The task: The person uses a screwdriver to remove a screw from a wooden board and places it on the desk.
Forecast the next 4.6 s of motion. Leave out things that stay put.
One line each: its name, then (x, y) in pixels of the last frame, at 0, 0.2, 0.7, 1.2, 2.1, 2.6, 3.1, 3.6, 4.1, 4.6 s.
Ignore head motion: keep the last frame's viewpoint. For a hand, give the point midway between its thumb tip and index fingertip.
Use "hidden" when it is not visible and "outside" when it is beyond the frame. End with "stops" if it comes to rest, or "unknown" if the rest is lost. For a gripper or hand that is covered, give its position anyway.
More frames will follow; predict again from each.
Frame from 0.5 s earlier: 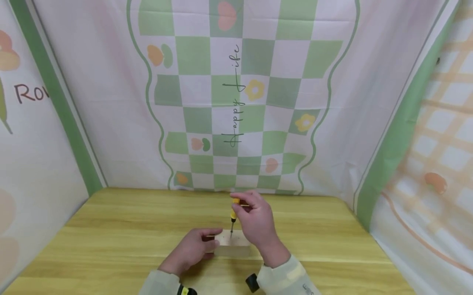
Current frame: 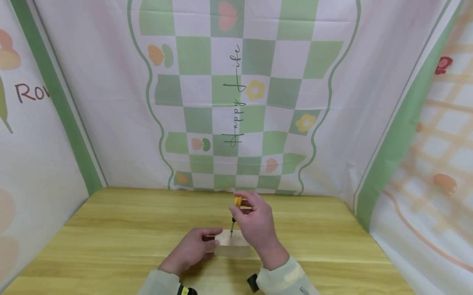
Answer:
yellow-handled screwdriver: (235, 215) (236, 214) (240, 213) (278, 213) (318, 251) stops
right hand: (242, 201) (243, 200) (252, 196) (290, 195) (318, 234) (319, 235) (320, 201) (273, 216) (256, 231) (255, 237)

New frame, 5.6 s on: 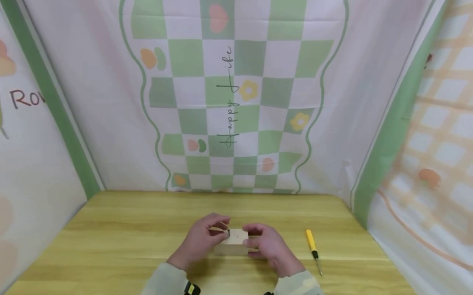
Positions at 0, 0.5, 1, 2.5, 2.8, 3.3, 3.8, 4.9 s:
small dark screw: (228, 234) (231, 233) (230, 233) hidden hidden (191, 254) hidden (185, 265)
left hand: (239, 227) (244, 226) (244, 225) (233, 215) (215, 215) (202, 238) (206, 250) (199, 248)

